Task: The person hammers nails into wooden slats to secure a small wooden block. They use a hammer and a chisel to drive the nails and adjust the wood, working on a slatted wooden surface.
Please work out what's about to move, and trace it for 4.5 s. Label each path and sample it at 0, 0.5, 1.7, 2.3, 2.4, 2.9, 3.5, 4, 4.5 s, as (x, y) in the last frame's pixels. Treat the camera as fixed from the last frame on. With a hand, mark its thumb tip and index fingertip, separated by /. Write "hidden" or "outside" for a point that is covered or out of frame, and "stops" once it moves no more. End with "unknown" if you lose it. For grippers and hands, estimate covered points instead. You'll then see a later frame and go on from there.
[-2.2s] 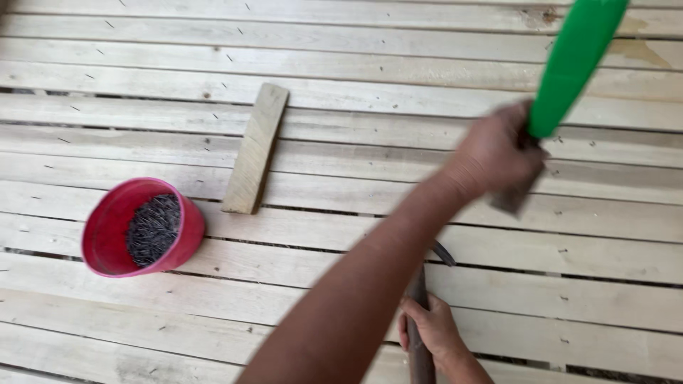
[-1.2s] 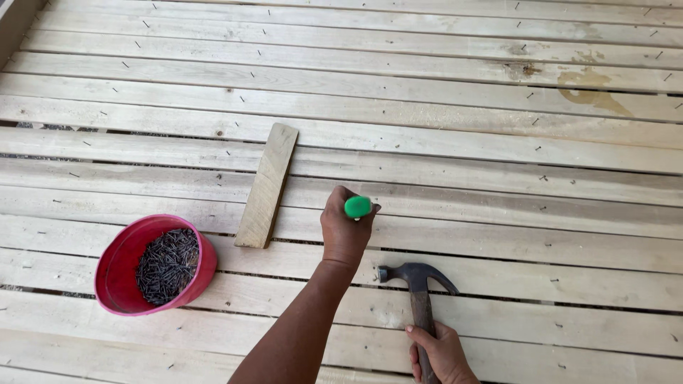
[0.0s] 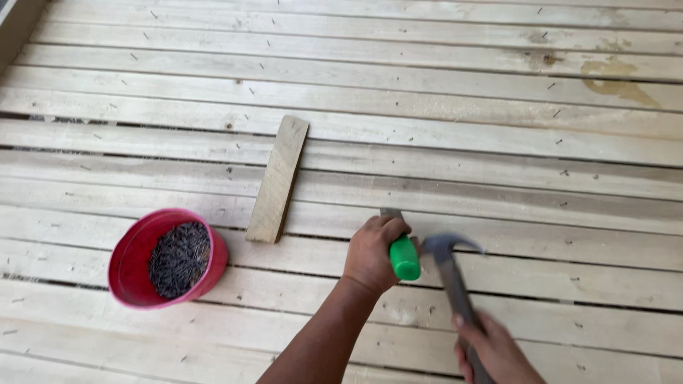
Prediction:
claw hammer: (459, 299) (447, 254) (449, 253) (453, 255) (460, 250) (448, 282) (457, 262) (452, 263) (451, 261)
green-handled chisel: (400, 247) (410, 254) (412, 257) (394, 246) (372, 231) (354, 229) (372, 216) (390, 255) (385, 254)
left hand: (416, 240)/(407, 230) (422, 250)/(413, 240) (424, 257)/(415, 245) (406, 247)/(402, 233) (391, 228)/(390, 216) (375, 230)/(373, 216) (389, 215)/(387, 208) (404, 253)/(406, 242) (400, 252)/(403, 241)
right hand: (453, 316)/(456, 328) (435, 224)/(436, 243) (435, 234)/(440, 250) (436, 236)/(439, 252) (442, 234)/(447, 248) (433, 282)/(446, 292) (439, 256)/(446, 267) stops

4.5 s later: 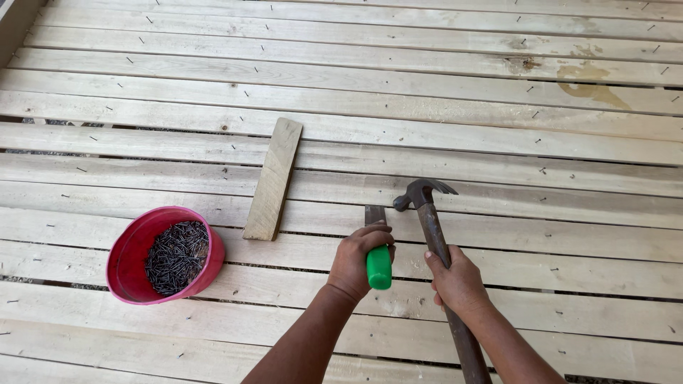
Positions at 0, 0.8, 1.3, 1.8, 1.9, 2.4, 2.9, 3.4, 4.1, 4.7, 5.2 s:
claw hammer: (441, 258) (429, 246) (440, 258) (428, 272) (425, 270) (447, 290) (460, 308) (460, 311) (476, 331) (442, 380) (449, 365)
green-handled chisel: (377, 252) (378, 232) (376, 232) (354, 205) (352, 209) (325, 268) (350, 231) (369, 230) (373, 244) stops
left hand: (391, 250)/(394, 239) (389, 230)/(390, 220) (387, 230)/(388, 218) (373, 211)/(374, 202) (370, 211)/(370, 202) (345, 274)/(346, 260) (367, 221)/(361, 220) (389, 233)/(381, 232) (397, 246)/(393, 244) (404, 245)/(392, 249) (404, 245)/(390, 249)
right hand: (425, 253)/(432, 263) (412, 224)/(415, 238) (426, 245)/(432, 258) (416, 273)/(432, 278) (416, 272)/(431, 277) (430, 284)/(441, 292) (445, 315)/(458, 323) (460, 327)/(471, 323) (473, 339)/(474, 321) (437, 366)/(432, 362) (446, 370)/(433, 356)

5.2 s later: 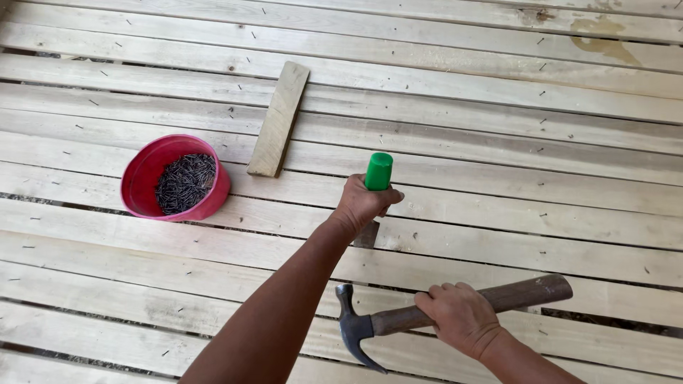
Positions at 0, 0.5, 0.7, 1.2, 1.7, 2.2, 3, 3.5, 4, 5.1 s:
claw hammer: (438, 313) (454, 287) (441, 282) (438, 285) (438, 283) (422, 284) (428, 273) (417, 262) (428, 273) (378, 284)
green-handled chisel: (375, 192) (344, 204) (347, 254) (367, 318) (371, 309) (373, 290) (366, 287) (351, 264) (339, 268) (328, 263)
left hand: (402, 197)/(389, 200) (356, 221)/(353, 189) (370, 259)/(372, 244) (375, 329)/(384, 309) (380, 316)/(386, 299) (381, 303)/(390, 286) (375, 299)/(381, 274) (356, 266)/(364, 252) (348, 270)/(358, 257) (304, 298)/(308, 256)
right hand: (434, 317)/(422, 304) (440, 302)/(448, 293) (424, 290)/(432, 290) (423, 288)/(428, 291) (422, 288)/(430, 291) (405, 282)/(414, 278) (418, 282)/(428, 269) (410, 273)/(423, 263) (420, 278)/(431, 269) (356, 285)/(365, 287)

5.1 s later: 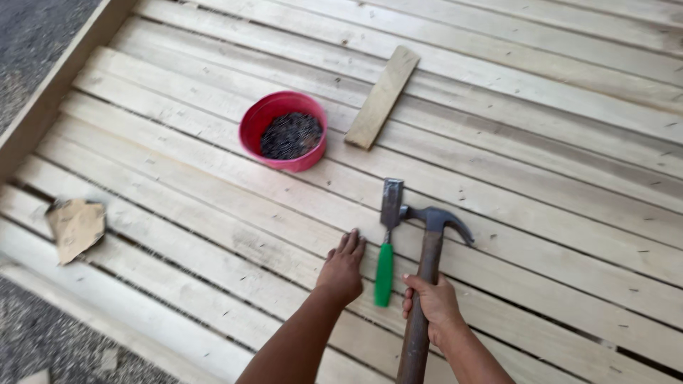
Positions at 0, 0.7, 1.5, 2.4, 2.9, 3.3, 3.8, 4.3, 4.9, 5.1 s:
claw hammer: (427, 279) (398, 266) (387, 273) (393, 274) (394, 211) (416, 229) (424, 235) (404, 241) (394, 235) (397, 233)
pink tub of nails: (283, 131) (283, 131) (299, 135) (200, 135) (186, 129) (180, 124) stops
short wooden block: (382, 97) (382, 97) (382, 97) (382, 97) (382, 97) (382, 97) (402, 113) (403, 113) (369, 116) (325, 119)
left hand: (350, 275)/(360, 237) (330, 210)/(341, 193) (352, 187)/(351, 167) (251, 170)/(257, 167) (271, 171)/(244, 133) (345, 174)/(356, 167) (416, 203)/(428, 189) (400, 197)/(428, 180) (354, 171)/(382, 142) (316, 182)/(335, 145)
right hand: (405, 275)/(413, 279) (382, 265)/(387, 267) (369, 273)/(375, 276) (373, 279)/(379, 285) (378, 204)/(385, 212) (399, 226)/(401, 232) (403, 232)/(405, 234) (395, 236)/(392, 240) (390, 215)/(390, 226) (391, 214)/(390, 227)

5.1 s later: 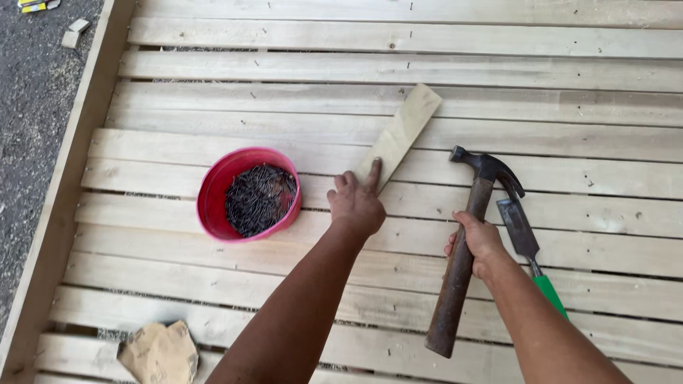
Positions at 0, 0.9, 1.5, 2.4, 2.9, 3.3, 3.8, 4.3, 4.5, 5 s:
claw hammer: (468, 229) (467, 319) (454, 355) (458, 366) (454, 382) outside outside outside (456, 378) (468, 383)
short wooden block: (397, 139) (302, 270) (303, 268) (295, 287) stops
left hand: (370, 203)/(376, 158) (292, 309)/(290, 259) (305, 300)/(293, 250) (355, 344)/(357, 340) (348, 327)/(350, 324) (350, 323)/(351, 318) (349, 313)/(348, 306) (352, 312)/(352, 305) stops
right hand: (455, 212)/(457, 225) (446, 299)/(452, 313) (437, 336)/(441, 342) (439, 350)/(444, 361) outside outside outside outside outside outside

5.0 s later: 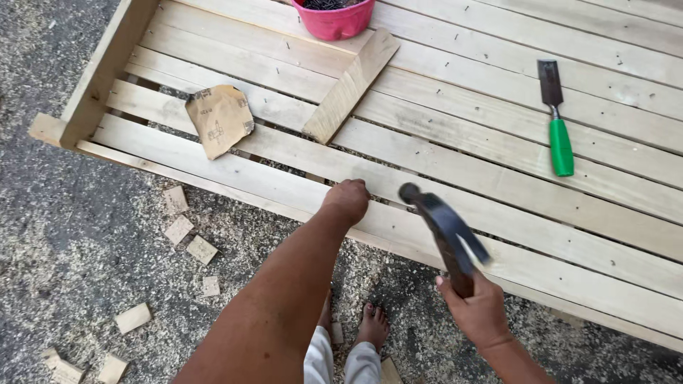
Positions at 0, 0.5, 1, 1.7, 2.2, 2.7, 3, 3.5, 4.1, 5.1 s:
claw hammer: (454, 261) (450, 265) (459, 254) (453, 259) (453, 261) (454, 264) (451, 265) (452, 270) (468, 226) (468, 239)
long wooden slat: (384, 181) (384, 181) (384, 181) (387, 188) (385, 190) (382, 193) (377, 195) (377, 195) (371, 195) (361, 195)
left hand: (362, 197)/(364, 197) (362, 196)/(364, 195) (359, 190)/(366, 161) (360, 187)/(364, 166) (382, 183)/(362, 171) (372, 193)/(366, 172) (346, 185)/(343, 170) (307, 171)/(309, 158) (303, 176)/(298, 163) (312, 169)/(293, 158)
right hand: (439, 283)/(448, 284) (447, 284)/(449, 274) (470, 283)/(468, 269) (466, 287)/(460, 274) (466, 290)/(462, 278) (465, 292)/(463, 279) (466, 295)/(464, 288) (465, 294)/(466, 285) (448, 247)/(451, 255) (447, 256)/(449, 258)

